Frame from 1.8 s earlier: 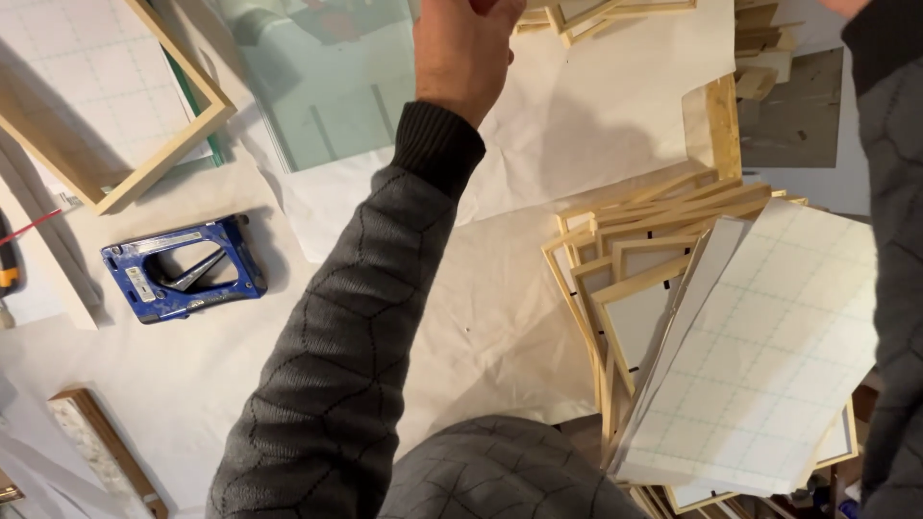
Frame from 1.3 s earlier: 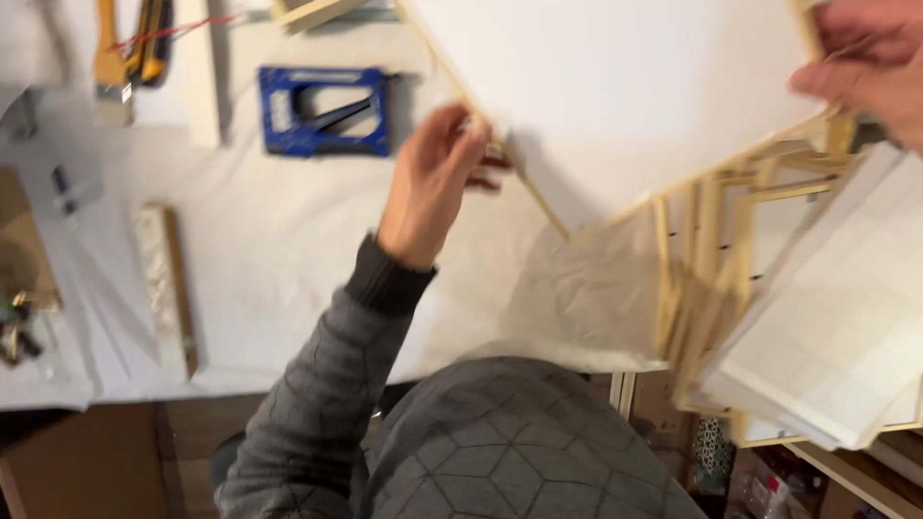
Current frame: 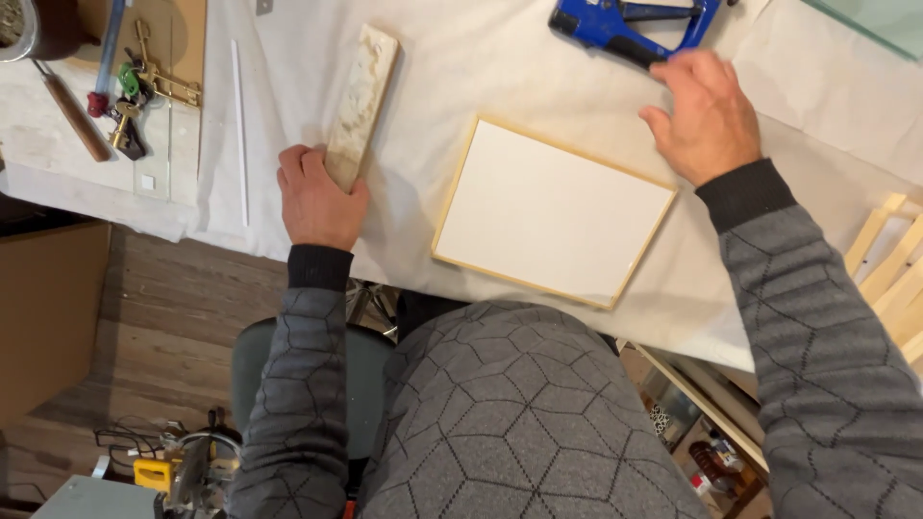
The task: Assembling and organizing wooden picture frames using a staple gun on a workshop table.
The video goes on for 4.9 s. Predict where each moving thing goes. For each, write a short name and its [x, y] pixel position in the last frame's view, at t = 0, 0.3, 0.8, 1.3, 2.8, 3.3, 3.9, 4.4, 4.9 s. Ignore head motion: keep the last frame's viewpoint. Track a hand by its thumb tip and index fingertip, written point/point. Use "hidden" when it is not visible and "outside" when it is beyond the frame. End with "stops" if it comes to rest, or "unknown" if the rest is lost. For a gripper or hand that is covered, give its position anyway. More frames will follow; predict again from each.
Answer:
blue staple gun: [635, 23] [614, 14] [572, 131] [506, 181] [502, 180] [481, 246] [476, 242] [477, 242] [494, 247]
long wooden block with a whitish face: [359, 105] [389, 116] [443, 147] [454, 119] [448, 130] [435, 170] [431, 179] [437, 173] [410, 167]
left hand: [358, 180]/[318, 148] [397, 196]/[359, 163] [441, 212]/[420, 182] [461, 172]/[438, 121] [447, 204]/[432, 149] [440, 235]/[419, 188] [440, 234]/[421, 190] [436, 233]/[421, 199] [406, 224]/[389, 196]
right hand: [643, 118]/[655, 89] [602, 63]/outside [574, 150]/[596, 131] [518, 207]/[529, 192] [499, 212]/[533, 203] [478, 272]/[504, 256] [476, 265]/[505, 256] [473, 266]/[506, 252] [489, 277]/[523, 261]

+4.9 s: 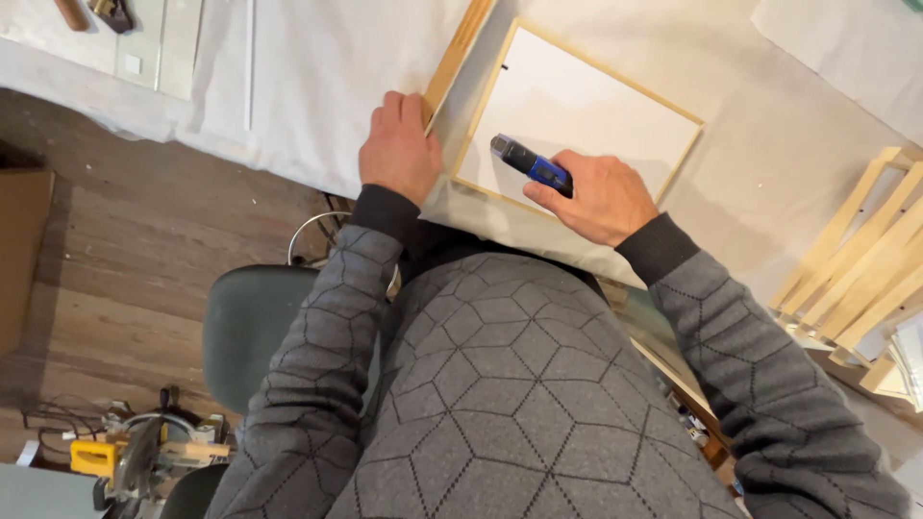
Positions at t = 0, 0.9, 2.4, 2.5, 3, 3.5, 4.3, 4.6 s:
blue staple gun: [532, 166] [621, 253] outside outside outside outside outside outside
left hand: [434, 144]/[420, 109] [539, 255]/[552, 222] outside outside outside outside outside outside
right hand: [529, 194]/[559, 185] [607, 326]/[640, 297] outside outside outside outside outside unknown

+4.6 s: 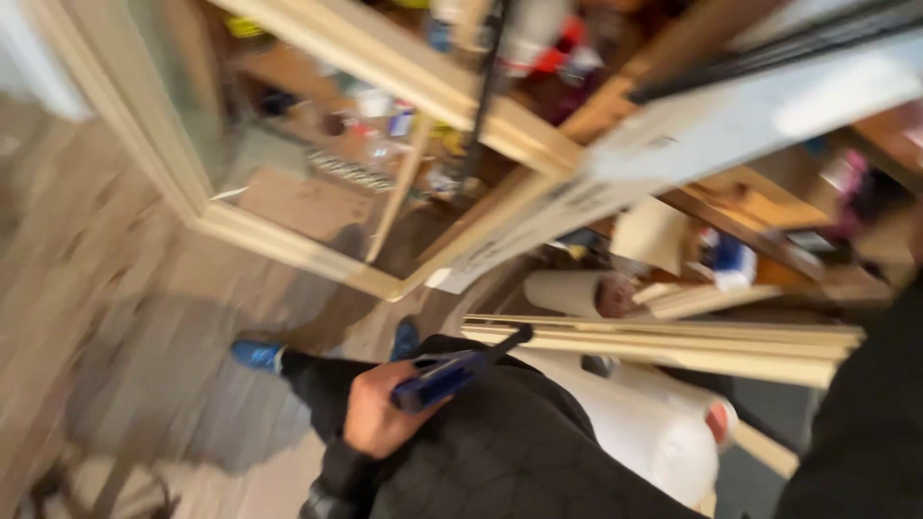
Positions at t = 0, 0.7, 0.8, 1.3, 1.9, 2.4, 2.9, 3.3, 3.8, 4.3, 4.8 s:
blue staple gun: [441, 378] outside outside outside outside outside outside outside stops
small yellow box of staples: [749, 227] [349, 317] [275, 318] outside outside outside outside outside hidden hidden hidden
left hand: [443, 398]/[415, 390] outside outside outside outside outside outside outside outside outside unknown

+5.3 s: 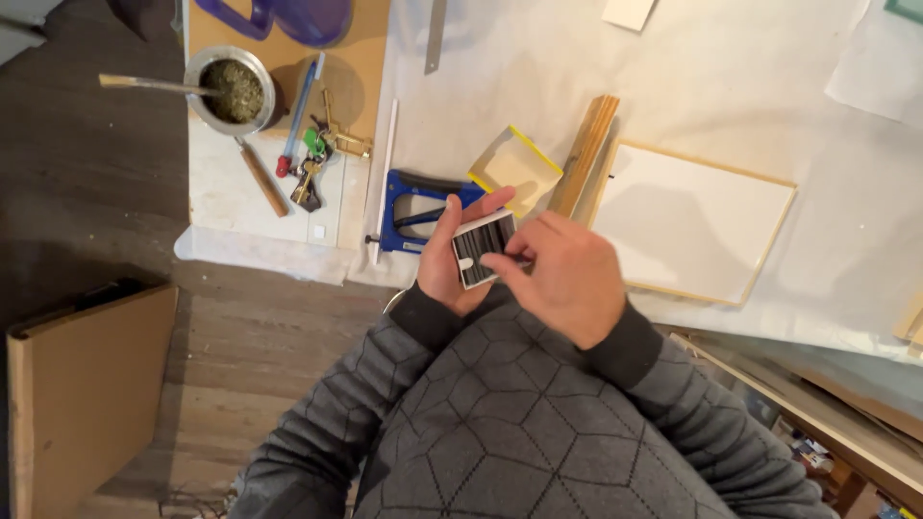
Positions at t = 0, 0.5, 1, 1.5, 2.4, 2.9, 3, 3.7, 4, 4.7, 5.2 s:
small yellow box of staples: [485, 249] [467, 242] [399, 284] [479, 273] [699, 385] [812, 515] outside outside outside outside outside
yellow box lid: [515, 172] [484, 160] [409, 203] [542, 192] hidden hidden hidden hidden hidden hidden hidden
strip of staples: hidden [514, 230] [452, 154] [477, 146] stops
left hand: [449, 198]/[510, 194] [419, 196]/[480, 185] [335, 248]/[405, 223] [442, 212]/[502, 234] [688, 311]/[715, 343] [847, 452]/[838, 509] [865, 494]/outside outside outside unknown
right hand: [494, 255]/[520, 251] [517, 224]/[528, 217] [453, 150]/[465, 145] [567, 171]/[515, 158] [677, 413]/[725, 389] outside/[837, 513] outside outside outside outside outside

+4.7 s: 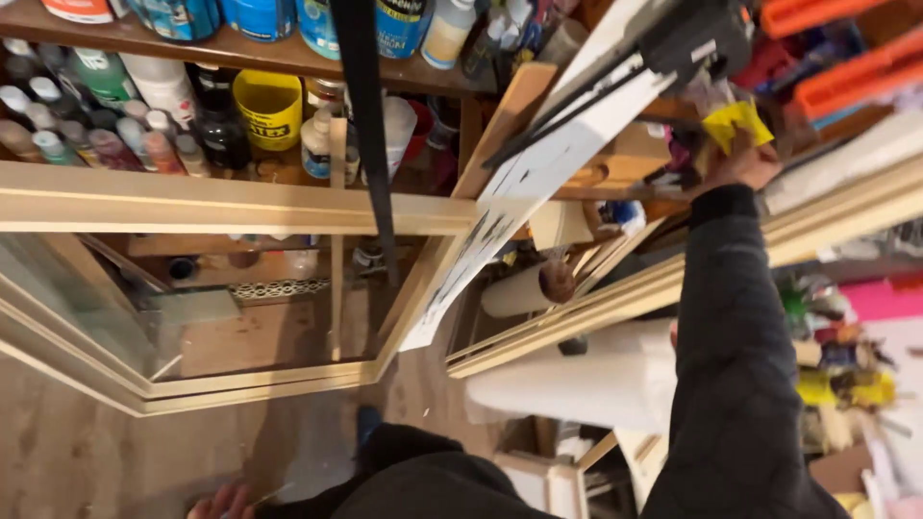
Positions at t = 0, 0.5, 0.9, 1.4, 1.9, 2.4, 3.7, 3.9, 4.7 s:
small yellow box of staples: [736, 125] [712, 90] hidden hidden hidden hidden hidden hidden hidden
right hand: [742, 130]/[755, 139] [745, 89]/[719, 93] [456, 333]/[453, 338] outside unknown

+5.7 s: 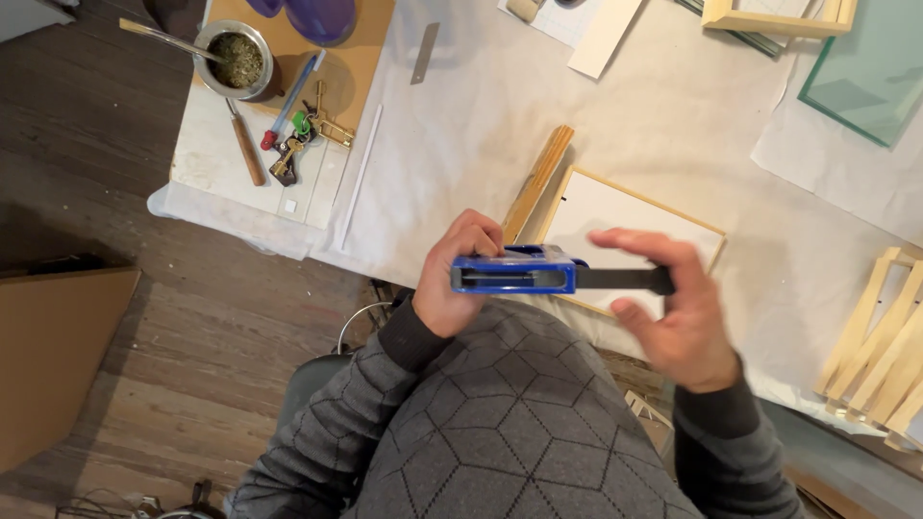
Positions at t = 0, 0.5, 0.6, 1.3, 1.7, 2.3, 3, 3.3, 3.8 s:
blue staple gun: [513, 274] [518, 366] [514, 362] [642, 295] [591, 274] [574, 267] [573, 268] [583, 266] [657, 275]
long wooden block with a whitish face: [537, 185] [537, 185] [537, 185] [531, 195] [550, 192] [554, 190] [555, 193] [537, 175] [805, 238]
left hand: [502, 272]/[485, 267] [501, 421]/[492, 340] [503, 410]/[491, 332] [518, 264]/[501, 222] [538, 263]/[521, 224] [538, 261]/[524, 223] [538, 263]/[525, 225] [528, 249]/[514, 223] [635, 293]/[627, 298]
right hand: [604, 303]/[624, 235] [540, 415]/[555, 361] [535, 413]/[552, 349] [640, 318]/[647, 311] [601, 296]/[609, 282] [582, 289]/[595, 276] [580, 280]/[604, 281] [586, 284]/[603, 254] [864, 213]/[810, 197]

